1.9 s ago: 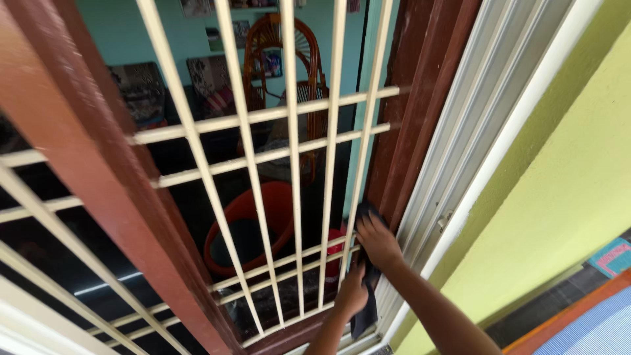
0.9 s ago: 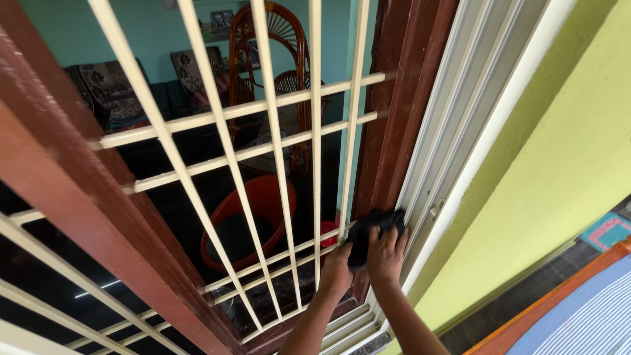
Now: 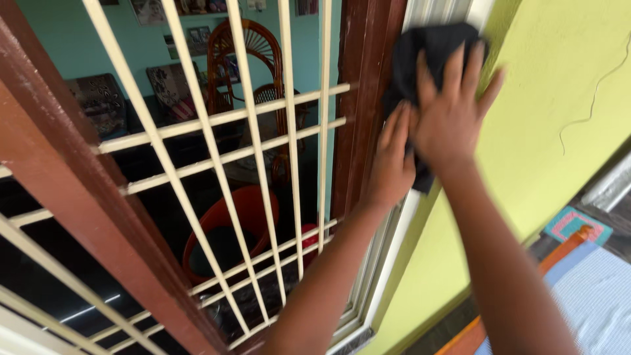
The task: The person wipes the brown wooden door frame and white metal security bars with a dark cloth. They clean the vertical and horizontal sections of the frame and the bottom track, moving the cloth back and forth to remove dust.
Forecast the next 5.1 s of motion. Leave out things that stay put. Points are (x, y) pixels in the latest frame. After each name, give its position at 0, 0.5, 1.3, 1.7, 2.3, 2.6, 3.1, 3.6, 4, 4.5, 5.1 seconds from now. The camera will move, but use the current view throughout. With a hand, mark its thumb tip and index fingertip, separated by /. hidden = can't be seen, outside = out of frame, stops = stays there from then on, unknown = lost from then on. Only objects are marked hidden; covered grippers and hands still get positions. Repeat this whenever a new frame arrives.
dark cloth: (429, 84) (391, 199) (376, 176) (391, 20) (383, 124) (374, 163) (369, 238) (148, 182) (44, 160) (172, 286) outside
left hand: (407, 150)/(406, 103) (385, 234)/(367, 209) (362, 183)/(359, 162) (376, 54)/(382, 13) (362, 146)/(368, 126) (358, 174)/(365, 161) (335, 254)/(344, 251) (68, 177)/(65, 156) (39, 229)/(11, 179) (167, 346)/(154, 315) outside
right hand: (404, 100)/(424, 57) (377, 209)/(385, 198) (397, 166)/(418, 137) (395, 12)/outside (382, 128)/(392, 104) (378, 164)/(383, 145) (371, 223)/(372, 208) (174, 173)/(202, 148) (6, 198)/(34, 134) (152, 314)/(163, 280) (192, 342)/(205, 310)

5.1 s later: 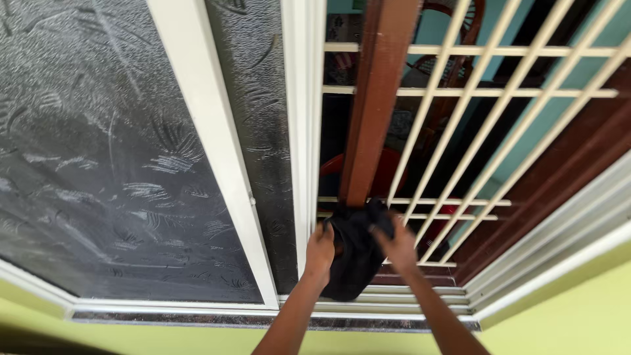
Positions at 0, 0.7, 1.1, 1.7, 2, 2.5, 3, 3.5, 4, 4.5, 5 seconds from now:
dark cloth: (353, 248) (376, 149) (367, 174) (367, 206) (377, 229) (445, 127) (440, 132) (413, 181) (430, 222) (476, 120) (441, 185)
left hand: (328, 223)/(324, 223) (387, 143)/(347, 124) (378, 177)/(346, 158) (367, 215)/(337, 201) (354, 233)/(348, 224) (438, 115)/(409, 101) (429, 123)/(421, 127) (407, 170)/(402, 177) (404, 200)/(401, 201) (471, 118)/(449, 109) (434, 187)/(419, 185)
right hand: (371, 228)/(386, 211) (403, 130)/(404, 140) (392, 162)/(393, 168) (381, 200)/(399, 185) (392, 225)/(409, 211) (471, 103)/(486, 99) (444, 118)/(446, 119) (417, 171)/(420, 174) (452, 207)/(468, 207) (488, 100)/(509, 98) (447, 173)/(446, 178)

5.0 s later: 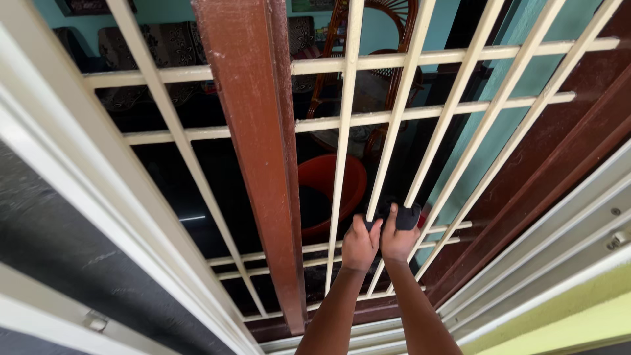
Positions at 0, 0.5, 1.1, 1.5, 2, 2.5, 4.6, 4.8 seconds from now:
dark cloth: (388, 219) (380, 231) (421, 262) (455, 140) (408, 220) (429, 254) outside (248, 80)
left hand: (381, 221)/(364, 219) (373, 236)/(361, 233) (388, 244)/(382, 236) (449, 143)/(429, 142) (409, 220)/(394, 220) (427, 266)/(408, 258) outside (245, 94)/(253, 91)
right hand: (393, 206)/(393, 211) (386, 229)/(406, 217) (453, 240)/(463, 231) (463, 130)/(478, 120) (409, 216)/(433, 208) (453, 268)/(461, 249) unknown

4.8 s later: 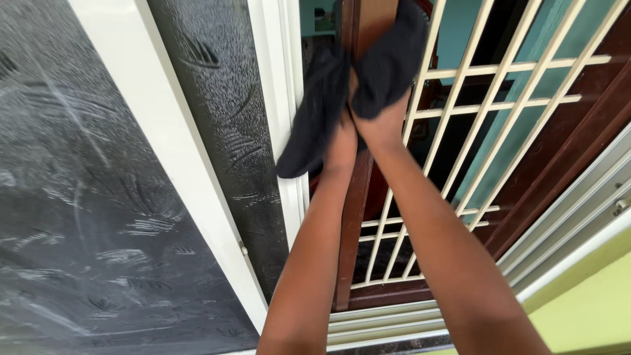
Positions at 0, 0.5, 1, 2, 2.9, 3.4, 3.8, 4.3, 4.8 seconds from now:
dark cloth: (350, 89) (348, 223) (360, 271) (349, 230) (344, 307) (352, 316) (394, 308) (382, 311) (385, 311)
left hand: (345, 98)/(344, 97) (345, 243)/(346, 249) (338, 247)/(332, 249) (334, 232)/(327, 219) (342, 315)/(338, 316) (358, 320)/(347, 312) (406, 319)/(397, 297) (376, 331)/(382, 314) (382, 332)/(381, 314)
right hand: (355, 81)/(365, 66) (337, 204)/(348, 191) (378, 236)/(388, 242) (342, 238)/(355, 212) (352, 308)/(355, 292) (357, 301)/(352, 293) (397, 294)/(400, 280) (396, 288)/(412, 288) (395, 315)/(395, 309)

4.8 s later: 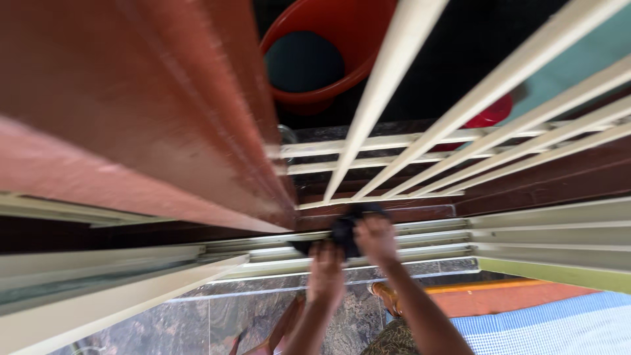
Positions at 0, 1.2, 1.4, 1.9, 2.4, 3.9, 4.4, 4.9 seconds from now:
dark cloth: (345, 234) (369, 230) (402, 229) (347, 237) (344, 233) (378, 241) (369, 239) (323, 241)
left hand: (334, 268)/(338, 244) (366, 258)/(356, 239) (401, 258)/(393, 239) (327, 263)/(322, 243) (326, 255)/(319, 241) (440, 247)/(440, 225) (434, 246)/(433, 233) (363, 245)/(356, 234)
right hand: (359, 235)/(361, 227) (380, 230)/(399, 228) (416, 226)/(435, 225) (373, 232)/(399, 234) (387, 236)/(395, 238) (452, 240)/(469, 224) (438, 229)/(455, 221) (370, 237)/(374, 222)

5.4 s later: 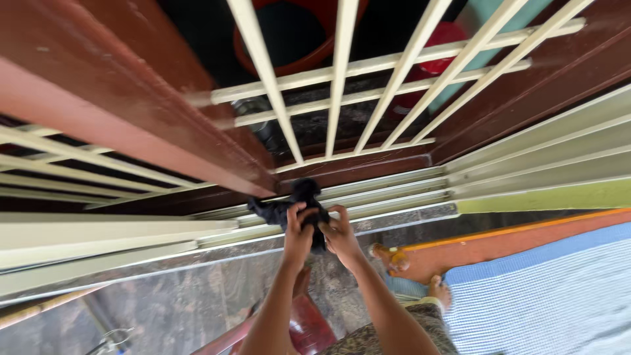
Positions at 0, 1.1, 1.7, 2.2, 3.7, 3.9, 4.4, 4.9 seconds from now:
dark cloth: (296, 212) (335, 204) (335, 203) (335, 205) (306, 207) (296, 209) (290, 209) (271, 213)
left hand: (309, 230)/(305, 206) (408, 210)/(409, 188) (417, 207)/(403, 193) (416, 211)/(420, 187) (353, 210)/(362, 196) (339, 213)/(346, 200) (338, 212)/(316, 208) (295, 220)/(294, 218)
right hand: (323, 227)/(330, 212) (418, 189)/(435, 185) (423, 200)/(441, 179) (422, 202)/(437, 181) (378, 219)/(376, 197) (364, 225)/(360, 201) (366, 208)/(373, 198) (342, 217)/(349, 203)

